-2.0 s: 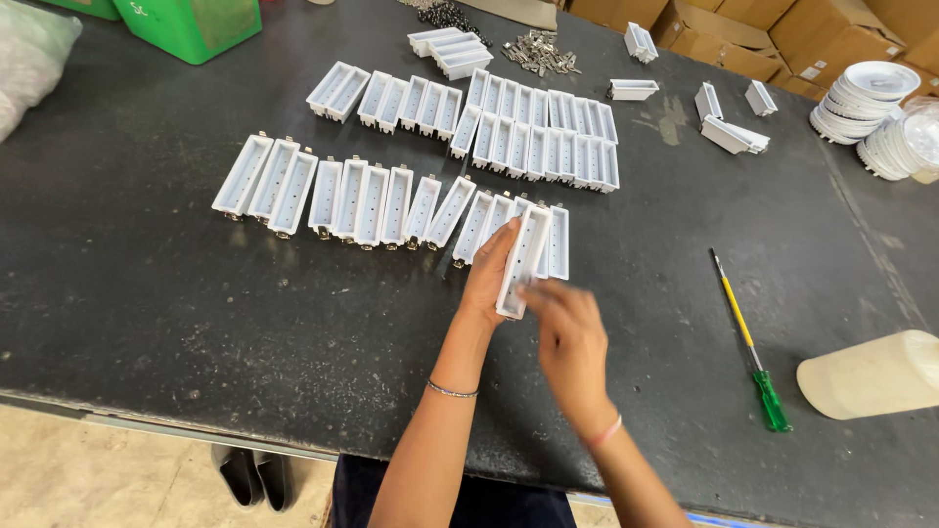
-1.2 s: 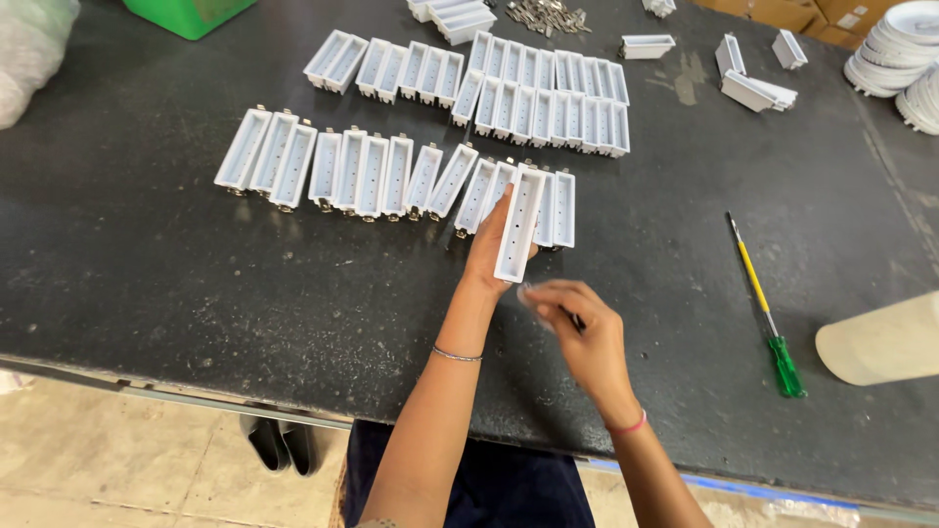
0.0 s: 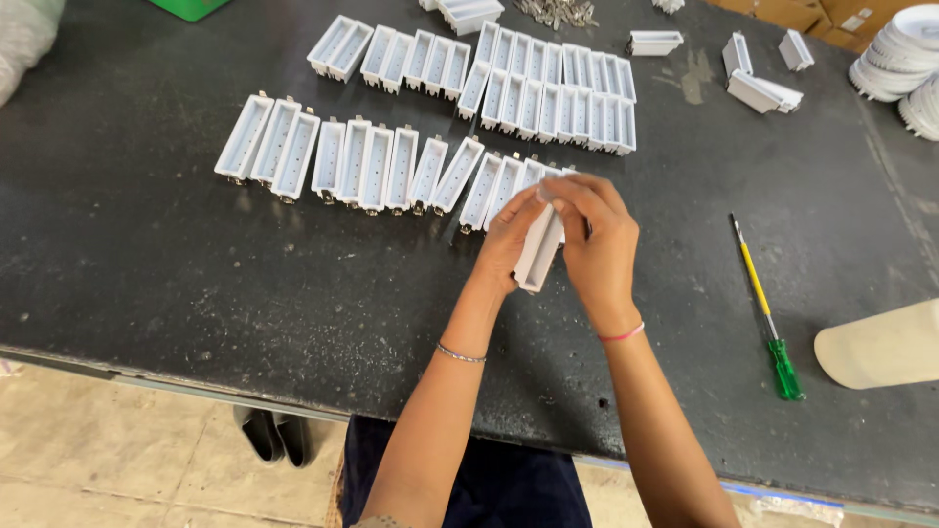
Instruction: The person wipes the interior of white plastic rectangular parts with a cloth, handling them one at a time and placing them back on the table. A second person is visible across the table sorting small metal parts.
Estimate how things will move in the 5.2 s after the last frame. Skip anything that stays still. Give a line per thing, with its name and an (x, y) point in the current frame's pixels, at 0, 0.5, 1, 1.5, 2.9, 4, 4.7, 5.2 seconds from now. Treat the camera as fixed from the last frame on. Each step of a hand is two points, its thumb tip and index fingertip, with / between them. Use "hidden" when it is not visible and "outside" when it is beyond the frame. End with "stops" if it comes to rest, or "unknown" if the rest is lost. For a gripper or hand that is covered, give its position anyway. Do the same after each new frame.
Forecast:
white rectangular plastic housing: (540, 245) (531, 225) (513, 218) (525, 223) (516, 220) (538, 235) (521, 220) (559, 239)
small grey cloth: (547, 192) (505, 308) (513, 338) (598, 266) (555, 321) (542, 189) (571, 326) (577, 312)
left hand: (537, 199)/(548, 186) (521, 188)/(539, 183) (501, 183)/(528, 190) (517, 189)/(554, 191) (502, 186)/(534, 189) (520, 190)/(547, 183) (488, 185)/(529, 172) (525, 200)/(565, 194)
right hand: (560, 204)/(549, 187) (535, 314)/(507, 308) (530, 341)/(510, 334) (600, 264)/(595, 243) (559, 326)/(549, 309) (549, 227)/(545, 203) (566, 323)/(572, 285) (573, 302)/(577, 280)

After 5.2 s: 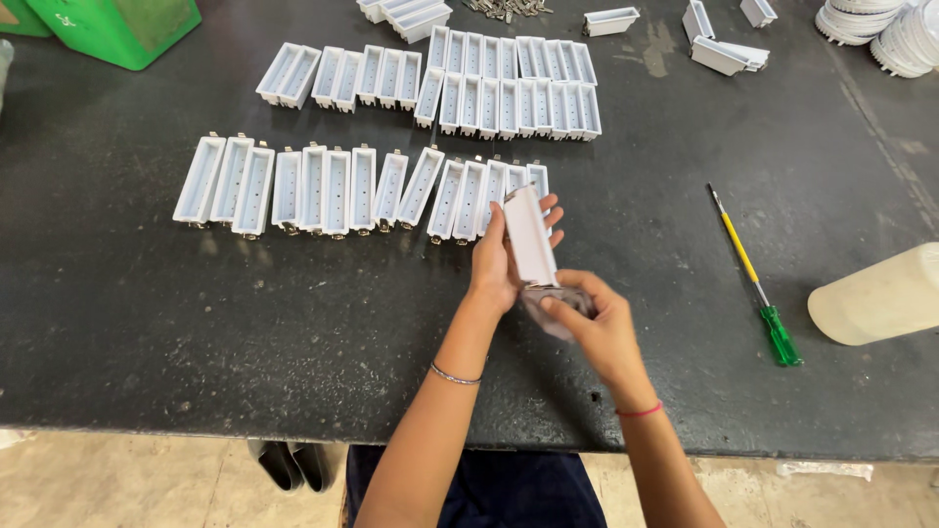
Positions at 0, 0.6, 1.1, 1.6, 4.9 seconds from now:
white rectangular plastic housing: (530, 238) (562, 200) stops
small grey cloth: (555, 309) (574, 241) (643, 262) (783, 265) hidden
left hand: (489, 203)/(530, 191) (435, 191)/(469, 188) (411, 192)/(442, 188) (408, 195)/(435, 195) outside
right hand: (549, 301)/(552, 277) (570, 242)/(572, 226) (639, 265)/(648, 241) (780, 270)/(795, 259) (716, 305)/(720, 305)

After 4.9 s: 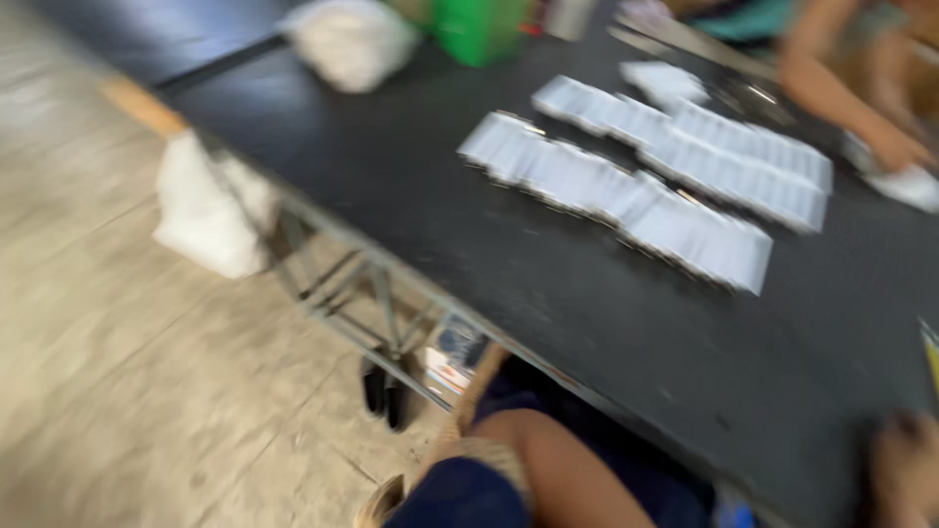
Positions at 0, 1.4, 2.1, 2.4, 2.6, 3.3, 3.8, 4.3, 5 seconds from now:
left hand: (403, 468)/(409, 461) (709, 329)/(718, 333) (795, 322)/(803, 320) (810, 337)/(814, 327) (812, 330)/(815, 329) (812, 329)/(815, 329) (811, 333)/(813, 334) (810, 333)/(812, 334) (809, 328)/(815, 323)
right hand: (890, 421)/(894, 426) (926, 434)/outside (906, 415)/(918, 411) (907, 394)/(922, 393) (909, 386)/(922, 385) (907, 389)/(920, 391) (906, 391)/(917, 394) (905, 397)/(909, 397) (906, 388)/(913, 385)

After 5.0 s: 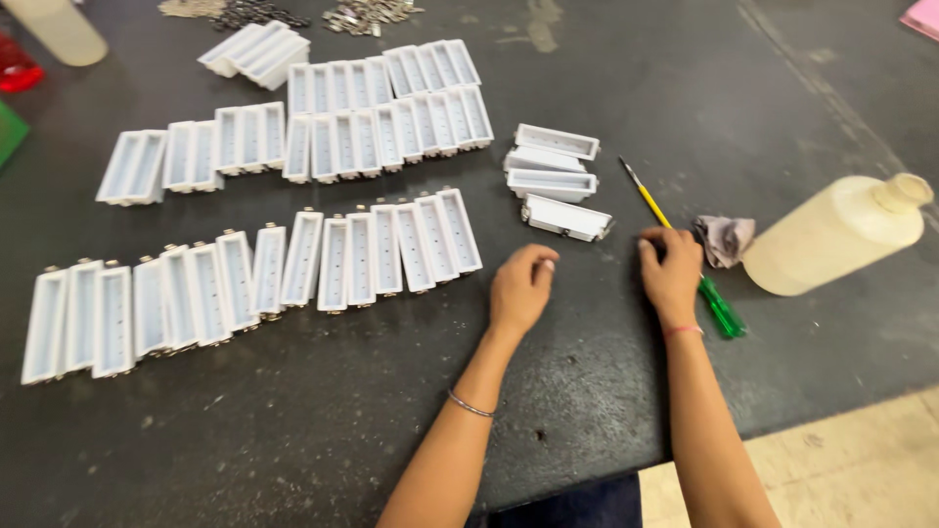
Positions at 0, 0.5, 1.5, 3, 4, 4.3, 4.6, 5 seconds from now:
white rectangular plastic housing: (566, 219) (562, 224) (539, 209) (510, 227) (515, 250) (527, 255) (513, 249) (528, 264)
small grey cloth: (723, 239) (723, 239) (723, 239) (723, 239) (709, 230) (721, 220) (606, 204) (538, 212)
left hand: (549, 261)/(551, 252) (532, 254)/(518, 227) (519, 241)/(510, 221) (498, 232)/(523, 218) (495, 234)/(525, 232) (505, 233)/(536, 238) (492, 218)/(517, 223) (515, 228)/(525, 208)
right hand: (644, 244)/(646, 237) (580, 238)/(590, 222) (552, 240)/(563, 217) (556, 228)/(536, 239) (698, 240)/(718, 222) (721, 227)/(719, 210) (611, 207)/(612, 185) (557, 235)/(544, 214)

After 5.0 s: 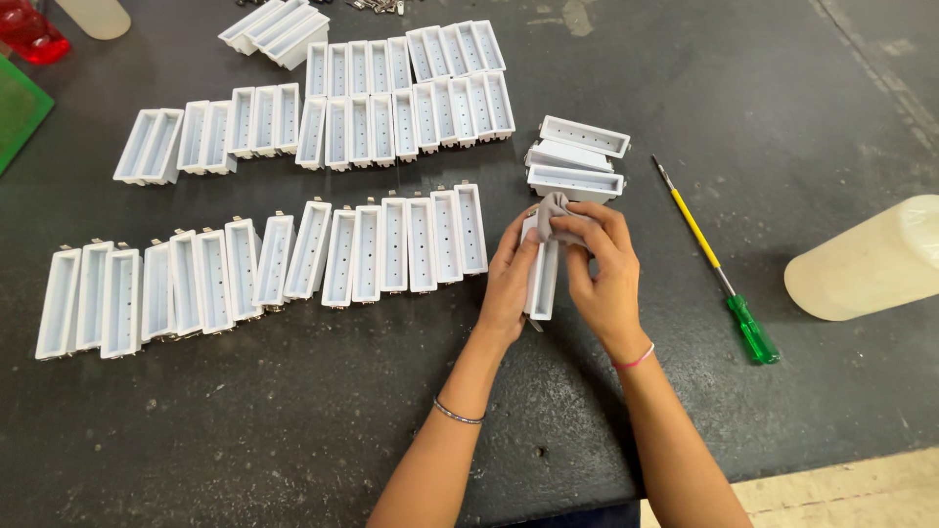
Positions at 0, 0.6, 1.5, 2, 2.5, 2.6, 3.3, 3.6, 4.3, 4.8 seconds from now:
white rectangular plastic housing: (541, 270) (549, 271) (529, 267) (539, 270) (517, 257) (515, 254) (542, 261) (554, 236) (502, 227) (503, 220)
small grey cloth: (555, 217) (559, 230) (546, 264) (565, 244) (600, 333) (609, 323) (584, 309) (575, 293) (541, 254) (522, 243)
left hand: (530, 232)/(542, 209) (543, 241)/(545, 221) (516, 236)/(531, 218) (528, 236)/(541, 217) (500, 224)/(523, 207) (498, 224)/(522, 207) (516, 237)/(531, 216) (536, 244)/(531, 223) (560, 258)/(519, 226) (557, 252)/(522, 220)
right hand: (574, 243)/(561, 220) (563, 239)/(564, 218) (547, 273)/(537, 263) (561, 252)/(558, 235) (585, 344)/(568, 337) (592, 332)/(573, 322) (564, 307)/(548, 284) (562, 283)/(553, 264) (534, 254)/(525, 234) (527, 259)/(524, 229)

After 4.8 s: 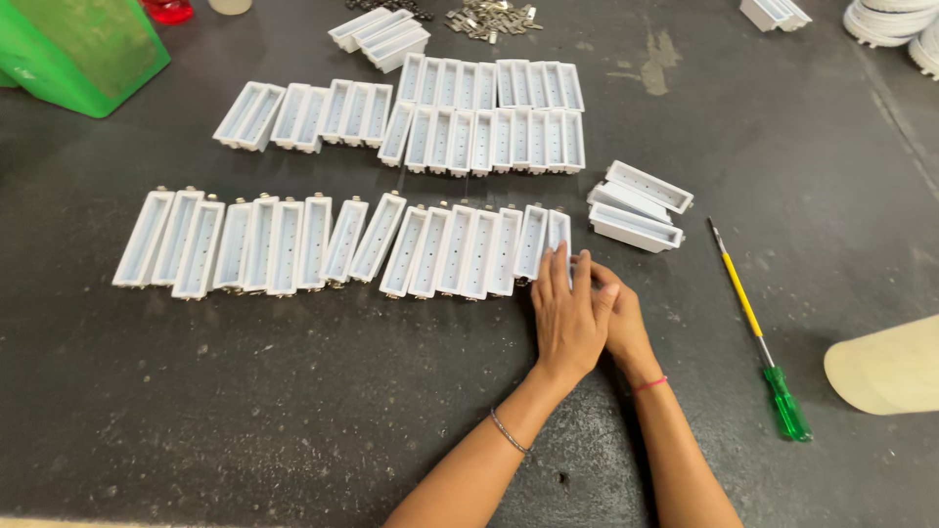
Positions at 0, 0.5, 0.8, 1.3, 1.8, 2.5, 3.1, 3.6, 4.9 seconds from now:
small grey cloth: (581, 273) (585, 276) (578, 274) (600, 291) (602, 292) (628, 295) (629, 299) (627, 297) (635, 289)
left hand: (613, 288)/(583, 251) (625, 300)/(602, 269) (615, 289)/(597, 270) (446, 211)/(438, 181) (464, 221)/(429, 187) (614, 338)/(618, 338) (605, 333)/(609, 332) (606, 331)/(609, 330) (626, 339)/(628, 336)
right hand: (577, 289)/(578, 261) (585, 291)/(583, 264) (582, 289)/(582, 262) (597, 281)/(600, 255) (603, 283)/(609, 260) (632, 281)/(644, 264) (630, 283)/(640, 267) (627, 279)/(638, 266) (619, 262)/(630, 256)

